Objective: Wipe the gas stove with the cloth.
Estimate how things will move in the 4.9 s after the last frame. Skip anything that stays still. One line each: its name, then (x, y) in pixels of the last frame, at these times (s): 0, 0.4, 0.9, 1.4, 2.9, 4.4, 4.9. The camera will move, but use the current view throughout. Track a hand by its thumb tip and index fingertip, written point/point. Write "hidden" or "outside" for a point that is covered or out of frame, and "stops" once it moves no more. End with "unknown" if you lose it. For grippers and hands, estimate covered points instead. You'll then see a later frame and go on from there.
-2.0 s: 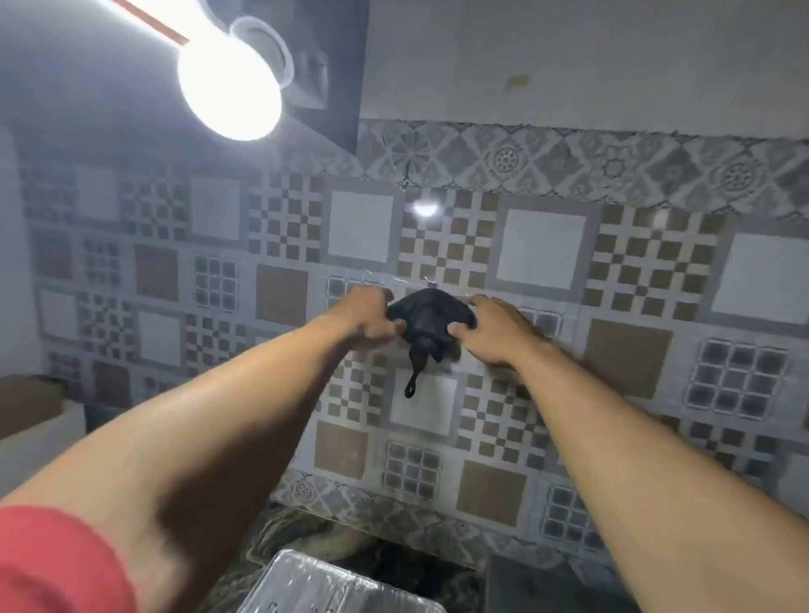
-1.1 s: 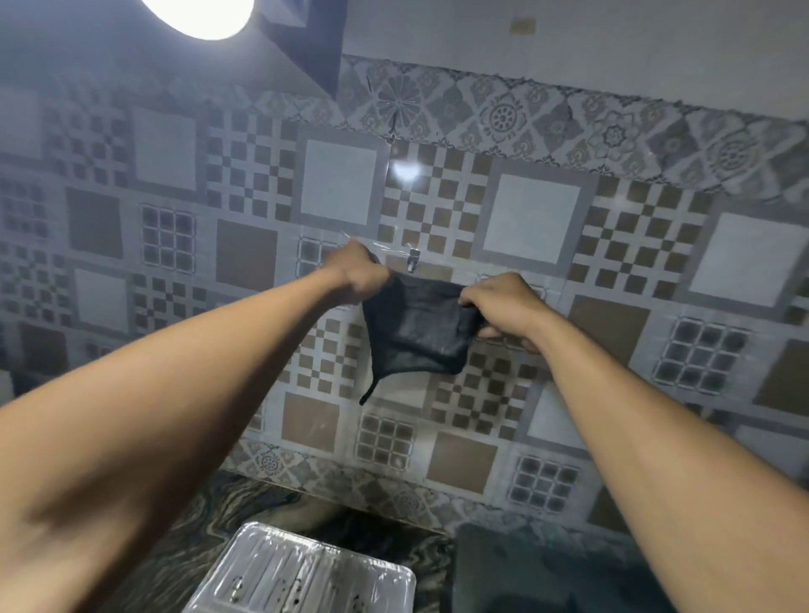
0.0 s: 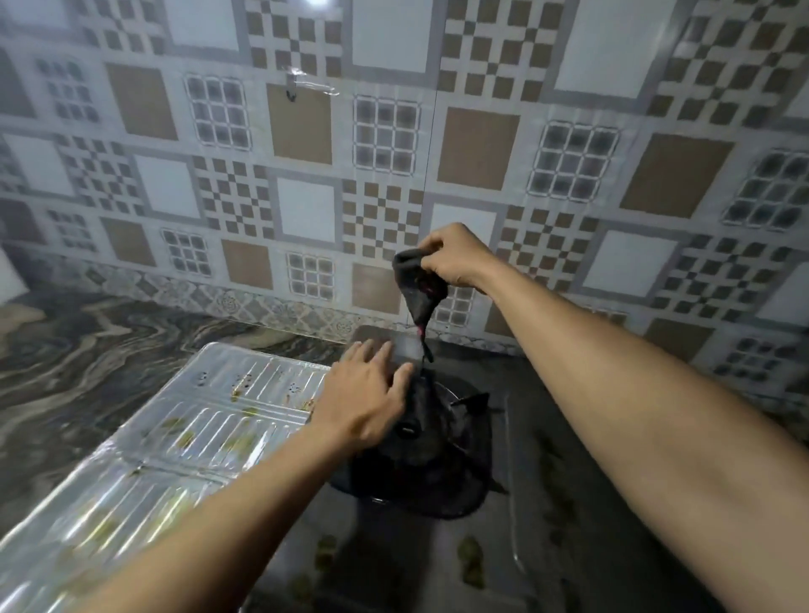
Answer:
dark gray cloth with loop: (420, 286) (382, 340) (374, 345) (453, 356) (594, 408) (558, 539) (487, 560)
left hand: (407, 363)/(387, 345) (415, 402)/(387, 362) (419, 404)/(391, 365) (475, 410)/(446, 366) (483, 432)/(474, 385) (483, 448)/(483, 403) (482, 447)/(477, 406)
right hand: (433, 264)/(416, 264) (415, 329)/(390, 343) (393, 346)/(369, 328) (466, 358)/(438, 342) (585, 417)/(593, 396) (555, 537)/(562, 494) (486, 562)/(485, 522)

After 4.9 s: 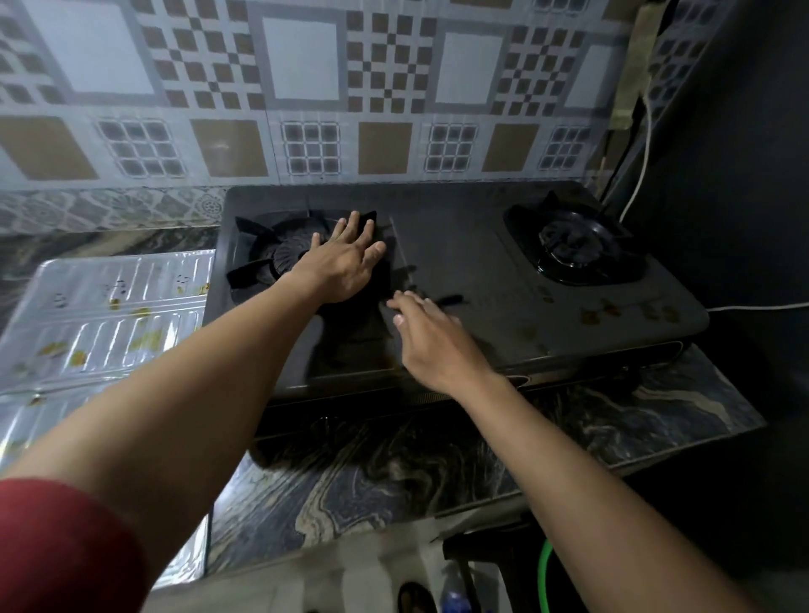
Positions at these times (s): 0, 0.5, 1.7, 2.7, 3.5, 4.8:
dark gray cloth with loop: (402, 316) (461, 328) (587, 315) (668, 276) (587, 190) (476, 198)
left hand: (380, 246)/(368, 221) (380, 247)/(371, 220) (526, 296)/(509, 260) (534, 295)/(500, 245) (528, 273)/(485, 232) (488, 272)/(469, 223)
right hand: (402, 314)/(395, 295) (464, 325)/(456, 297) (596, 306)/(598, 285) (672, 271)/(664, 252) (592, 190)/(582, 181) (485, 204)/(456, 193)

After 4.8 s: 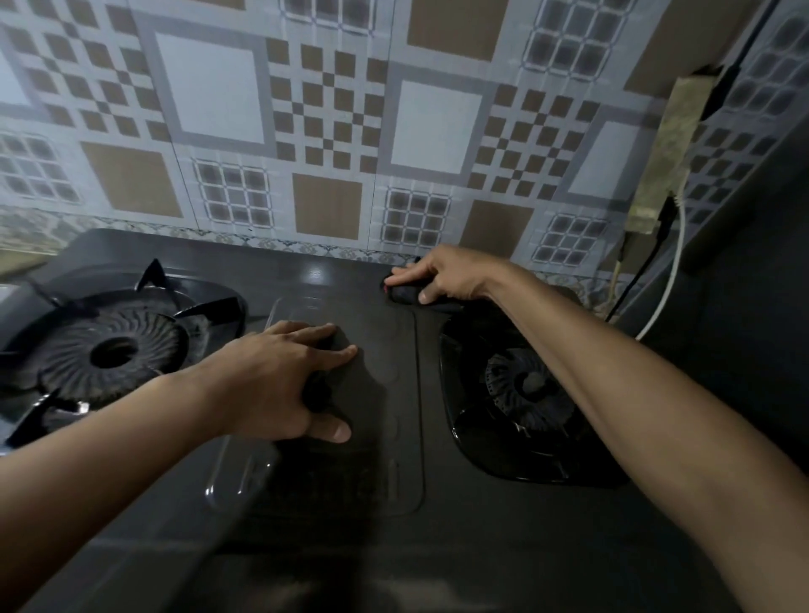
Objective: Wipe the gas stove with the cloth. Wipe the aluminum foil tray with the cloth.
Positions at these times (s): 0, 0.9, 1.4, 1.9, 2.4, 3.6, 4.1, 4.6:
dark gray cloth with loop: (415, 293) (359, 282) (232, 399) (101, 493) outside outside outside outside
left hand: (353, 435)/(367, 338) (224, 349)/(236, 342) (84, 371)/(116, 313) (32, 377)/(93, 299) (37, 388)/(102, 309) outside outside outside
right hand: (425, 304)/(390, 283) (371, 298)/(353, 273) (241, 403)/(233, 365) (71, 525)/(148, 462) outside outside outside outside

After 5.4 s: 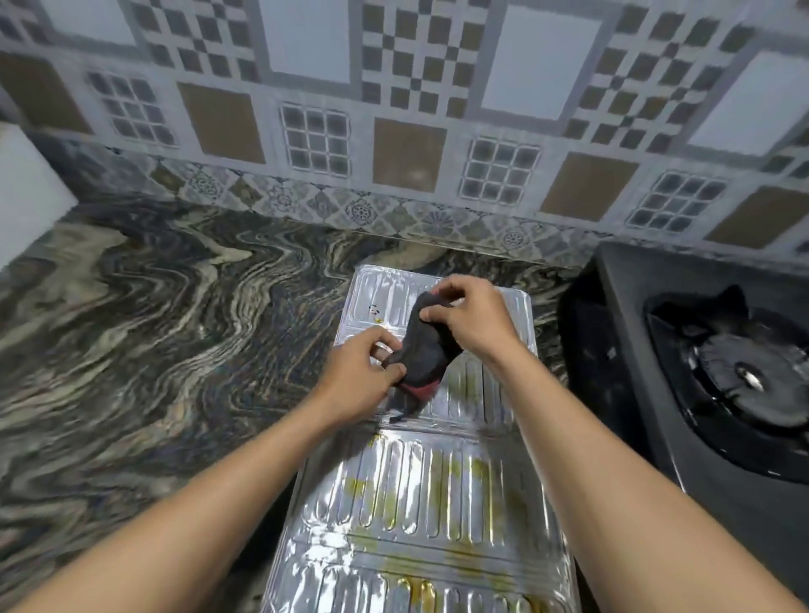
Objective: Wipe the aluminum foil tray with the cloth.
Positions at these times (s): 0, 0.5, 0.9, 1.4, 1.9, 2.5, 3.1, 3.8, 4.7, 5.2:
dark gray cloth with loop: (426, 348) (382, 331) (386, 303) (410, 292) (501, 302) (501, 348) (380, 336) (423, 363) (493, 392) (507, 420)
left hand: (403, 368)/(400, 354) (345, 333)/(352, 286) (338, 351)/(361, 277) (338, 353)/(361, 276) (340, 355)/(363, 277) (344, 359)/(365, 286) (330, 383)/(357, 298) (335, 381)/(358, 295) (343, 433)/(357, 330) (341, 435)/(358, 332)
right hand: (420, 312)/(428, 299) (381, 303)/(383, 282) (366, 317)/(375, 287) (393, 302)/(402, 279) (482, 307)/(503, 290) (488, 355)/(507, 333) (364, 355)/(366, 322) (428, 384)/(410, 348) (503, 401)/(484, 381) (504, 437)/(508, 402)

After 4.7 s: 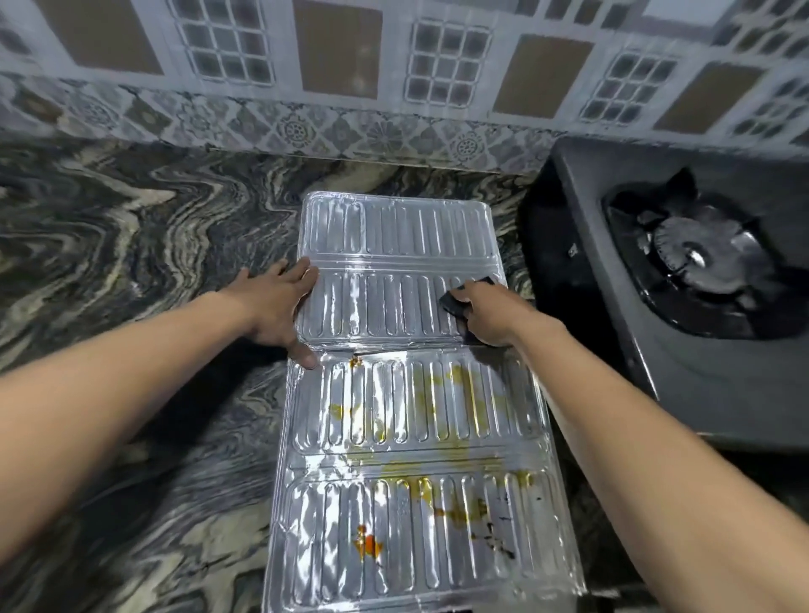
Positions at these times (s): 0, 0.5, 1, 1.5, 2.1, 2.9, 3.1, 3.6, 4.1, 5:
dark gray cloth with loop: (463, 306) (478, 330) (353, 318) (345, 351) (368, 377) (463, 352) (470, 351) (426, 393) (423, 405) (390, 383)
left hand: (319, 368)/(315, 264) (318, 369)/(316, 266) (302, 366)/(311, 264) (301, 365)/(311, 264) (302, 365)/(312, 266) (318, 362)/(332, 273) (328, 385)/(345, 311) (325, 384)/(344, 310) (326, 382)/(344, 311) (299, 470)/(315, 340)
right hand: (473, 312)/(452, 297) (477, 346)/(478, 314) (346, 342)/(341, 311) (358, 386)/(329, 336) (376, 404)/(357, 355) (463, 366)/(461, 331) (466, 365)/(467, 332) (419, 421)/(427, 373) (425, 432)/(416, 392) (386, 413)/(381, 364)

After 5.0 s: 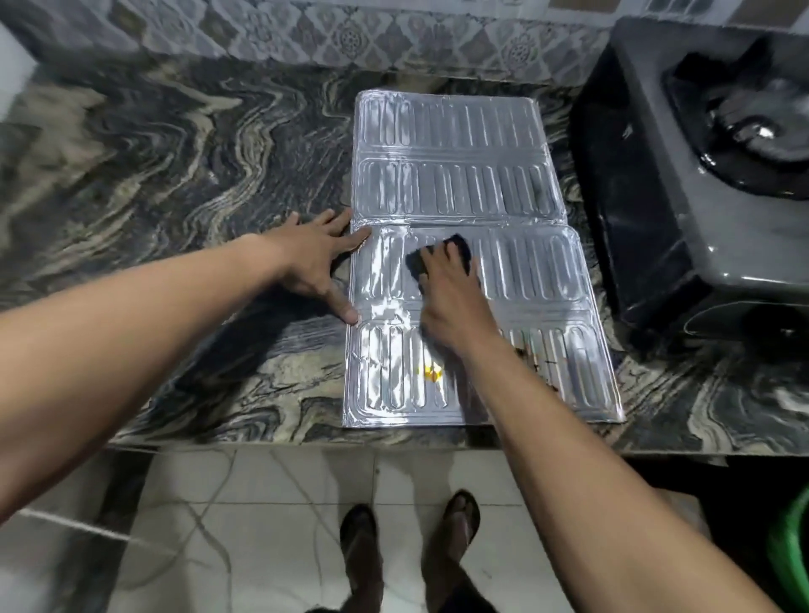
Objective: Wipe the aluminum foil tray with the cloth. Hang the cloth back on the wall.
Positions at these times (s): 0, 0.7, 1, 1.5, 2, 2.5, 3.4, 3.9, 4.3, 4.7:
dark gray cloth with loop: (437, 260) (566, 314) (395, 349) (501, 356) (579, 364) (624, 353) outside outside outside outside
left hand: (355, 321)/(369, 223) (368, 330)/(387, 231) (366, 329)/(390, 233) (365, 328)/(390, 231) (358, 303)/(390, 233) (602, 324)/(591, 287) outside outside outside outside
right hand: (433, 287)/(429, 243) (559, 326)/(564, 296) (395, 389)/(387, 328) (502, 380)/(503, 333) (564, 386)/(567, 348) (639, 351)/(631, 325) outside outside outside outside

